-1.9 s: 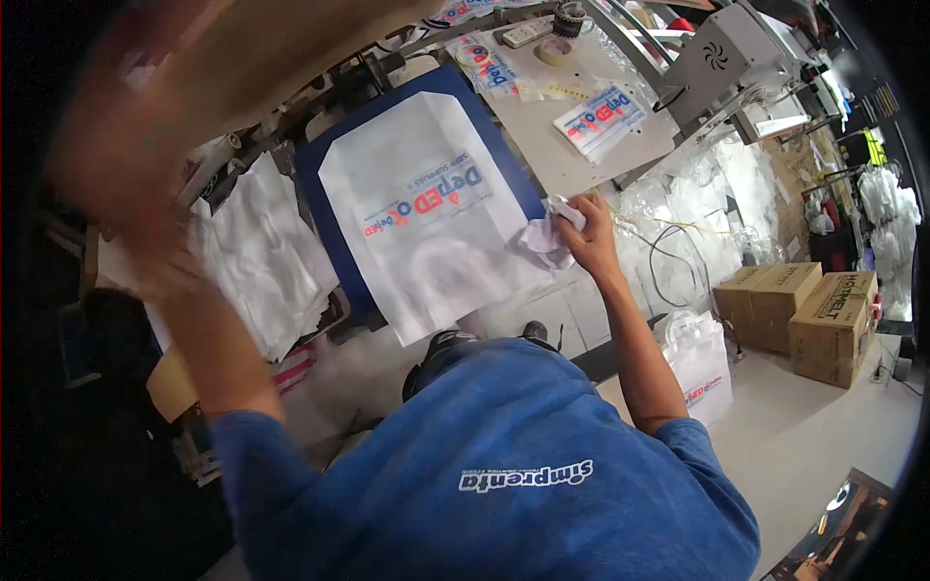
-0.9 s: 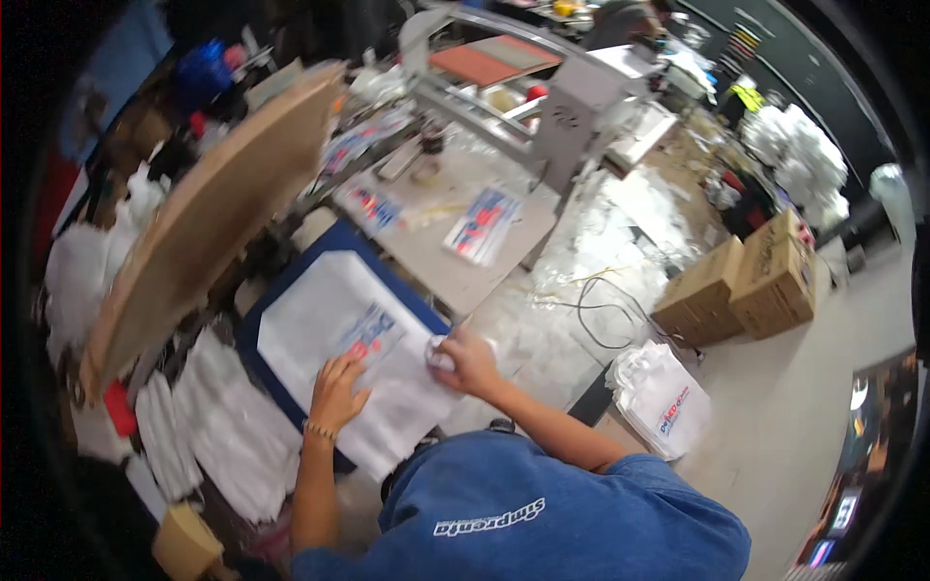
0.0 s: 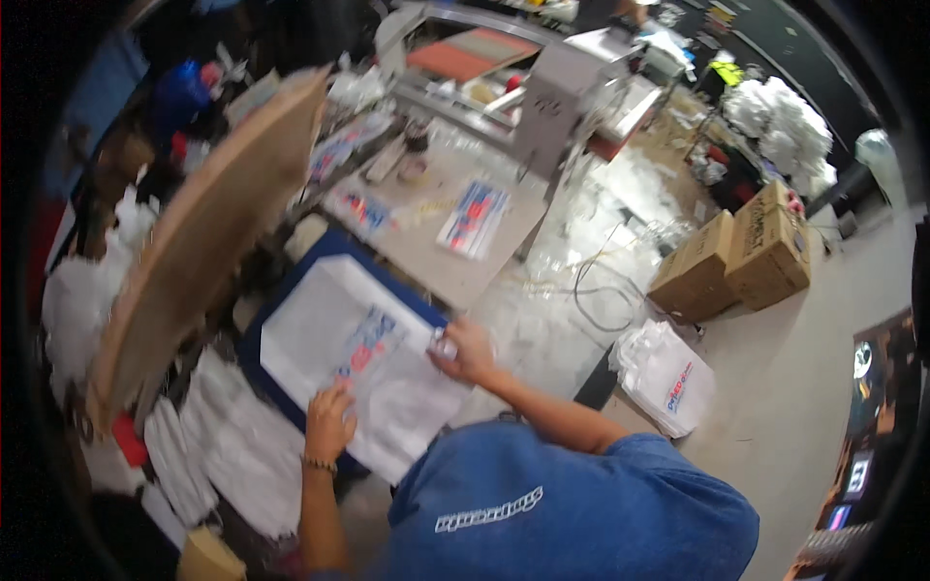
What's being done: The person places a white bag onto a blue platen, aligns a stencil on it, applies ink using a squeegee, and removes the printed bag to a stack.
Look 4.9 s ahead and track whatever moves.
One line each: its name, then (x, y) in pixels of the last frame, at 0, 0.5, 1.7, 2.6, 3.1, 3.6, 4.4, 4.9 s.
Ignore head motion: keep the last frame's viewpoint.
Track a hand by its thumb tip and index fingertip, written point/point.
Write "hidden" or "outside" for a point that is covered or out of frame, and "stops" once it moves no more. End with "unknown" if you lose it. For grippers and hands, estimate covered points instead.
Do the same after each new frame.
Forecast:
white tote bag: (366, 363) (366, 363) (366, 363) (420, 338) (530, 355) (698, 317) (736, 338) (683, 379)
clear logo transfer film: (363, 349) (368, 349) (294, 289) hidden hidden hidden hidden hidden
crumpled white cloth: (443, 346) (451, 344) (451, 341) (478, 329) (565, 335) (665, 339) (703, 387) (622, 412)
left hand: (353, 412)/(349, 399) (337, 357)/(334, 358) (249, 303)/(248, 304) (359, 409)/(350, 391) (413, 346)/(411, 323) (473, 395)/(474, 381) (473, 395)/(471, 387) (463, 391)/(459, 383)
right hand: (434, 350)/(446, 338) (434, 349)/(450, 336) (441, 341)/(448, 328) (468, 334)/(474, 318) (553, 339)/(578, 320) (662, 341)/(675, 322) (701, 377)/(721, 368) (644, 401)/(654, 412)

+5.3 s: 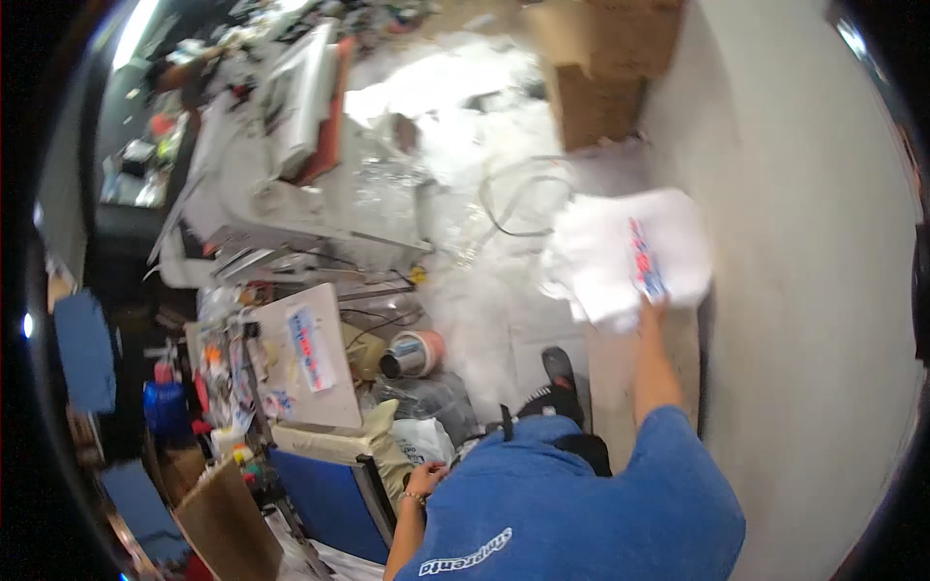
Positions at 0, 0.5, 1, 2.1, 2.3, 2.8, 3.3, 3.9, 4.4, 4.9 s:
white tote bag: (632, 254) (612, 265) stops
crumpled white cloth: (628, 320) (616, 340) (621, 330) (554, 387) (542, 396) (463, 486) (454, 537) (446, 502) (435, 498) (447, 491)
white tote bag: outside outside outside outside (378, 570) outside outside (346, 502) stops
left hand: (444, 469)/(441, 464) (474, 479)/(470, 475) (475, 482)/(471, 478) (370, 569)/(371, 578) outside outside outside (346, 525)/(347, 524) (345, 532)/(339, 542) (333, 470)/(313, 467)
right hand: (634, 291)/(658, 287) (611, 302)/(622, 313) (593, 307)/(595, 319) (531, 397)/(548, 380) (524, 406)/(533, 391) (457, 488)/(453, 482) (428, 546)/(422, 524) (403, 483)/(416, 504) (399, 496)/(417, 492) (421, 497)/(432, 493)

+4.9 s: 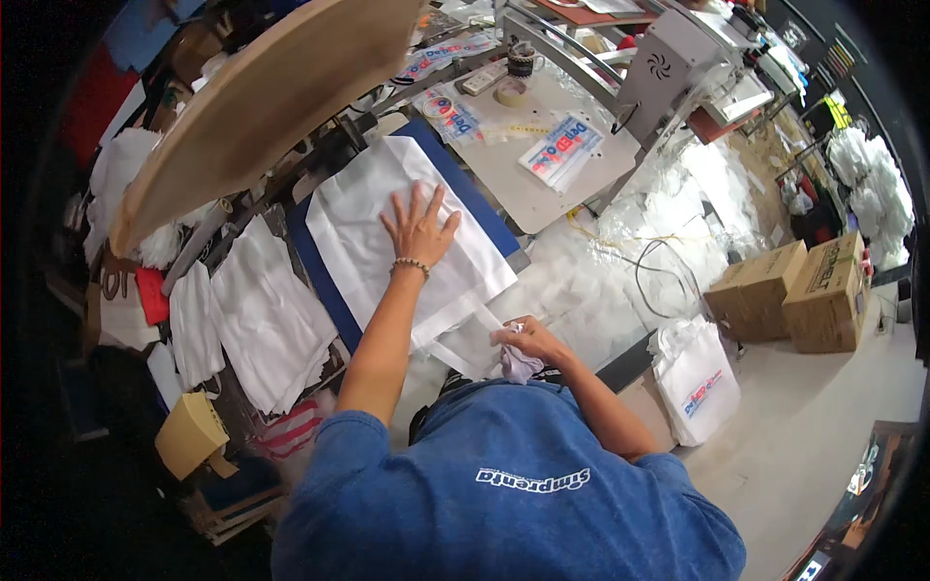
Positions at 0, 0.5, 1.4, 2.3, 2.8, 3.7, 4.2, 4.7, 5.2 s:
crumpled white cloth: (517, 356) (566, 282) (554, 206) (399, 264) (437, 271) (466, 282) (572, 246) (468, 294) (432, 355)
clear logo transfer film: (561, 151) (561, 151) (557, 148) (419, 213) (393, 236) stops
heat press lid with handle: (262, 109) (262, 109) (262, 109) (262, 109) (262, 109) (332, 169) (394, 223) (417, 234) (405, 240)
right hand: (493, 333)/(494, 341) (546, 260)/(550, 266) (542, 181)/(549, 176) (403, 269)/(400, 251) (426, 255)/(422, 229) (470, 295)/(461, 266) (563, 231)/(563, 224) (464, 300)/(447, 277) (439, 373)/(422, 331)

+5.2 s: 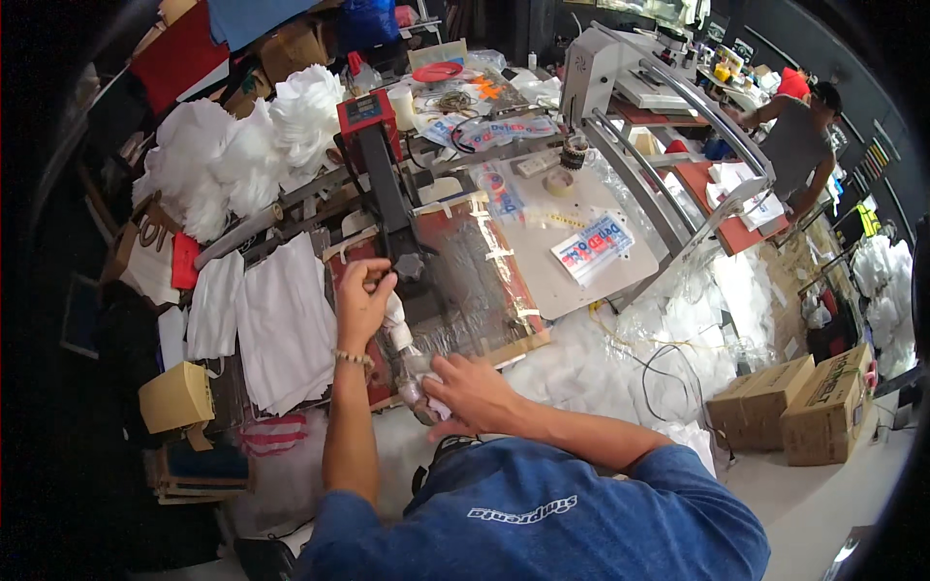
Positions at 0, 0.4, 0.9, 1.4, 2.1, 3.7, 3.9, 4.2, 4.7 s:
crumpled white cloth: (433, 402) (436, 400) (435, 401) (434, 405) (432, 408) hidden hidden (517, 332) (515, 332)
heat press lid with handle: (436, 298) (435, 291) (436, 291) (432, 291) (429, 293) hidden (347, 152) stops
left hand: (391, 272)/(383, 259) (414, 258)/(390, 260) (412, 261)/(392, 261) (410, 261)/(391, 262) (413, 253)/(390, 255) (383, 300)/(369, 284) (382, 294)/(372, 284) (372, 293)/(366, 292) (421, 321)/(420, 321)
right hand: (434, 420)/(430, 379) (453, 404)/(439, 388) stops

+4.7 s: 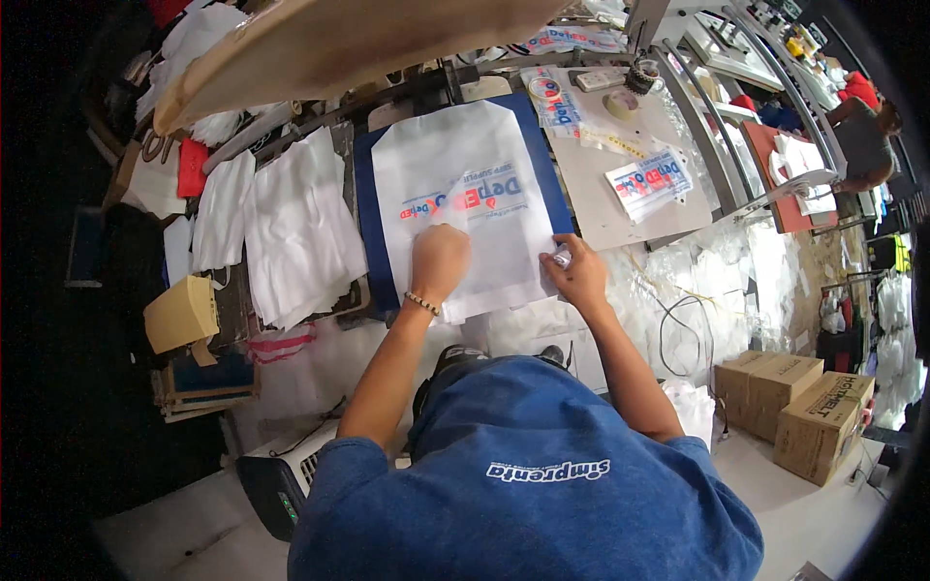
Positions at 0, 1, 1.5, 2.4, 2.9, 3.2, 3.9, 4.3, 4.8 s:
crumpled white cloth: (559, 260) (432, 197) (464, 198) (482, 185) (506, 197) (487, 216) (563, 286) (558, 279) (559, 279)
left hand: (457, 233)/(455, 233) (399, 203)/(387, 188) (398, 202)/(387, 192) (398, 201)/(389, 191) (398, 203)/(389, 189) (400, 202)/(391, 188) (460, 234)/(460, 234) (471, 237)/(470, 237) (473, 240)/(472, 240)
right hand: (545, 253)/(560, 238) (442, 224)/(437, 204) (458, 217)/(456, 206) (474, 203)/(477, 190) (498, 210)/(500, 197) (487, 226)/(487, 215) (549, 278)/(567, 272) stops

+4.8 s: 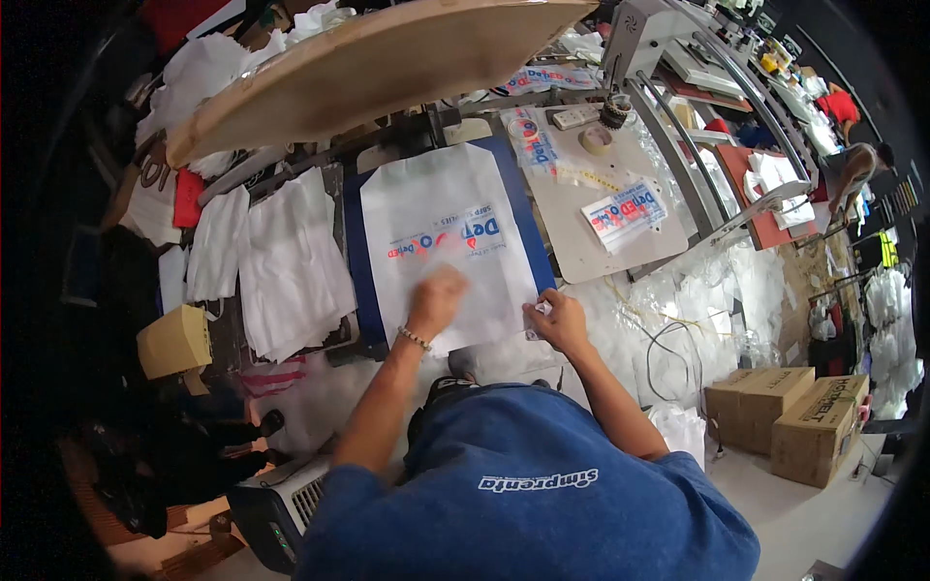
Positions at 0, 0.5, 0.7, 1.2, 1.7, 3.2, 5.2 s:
crumpled white cloth: (539, 312) (550, 308) (556, 308) (567, 228) (508, 240) (487, 216) (511, 210)
left hand: (456, 277)/(456, 277) (468, 283)/(465, 280) (485, 286)/(477, 276) (480, 278)/(471, 278) (468, 270)/(459, 269) (458, 277)/(447, 267) (414, 242)/(394, 231)
right hand: (528, 307)/(543, 305) (534, 302)/(548, 298) (539, 298)/(555, 293) (542, 233)/(556, 229) (499, 245)/(500, 219) (475, 230)/(485, 214) (506, 220)/(505, 202)

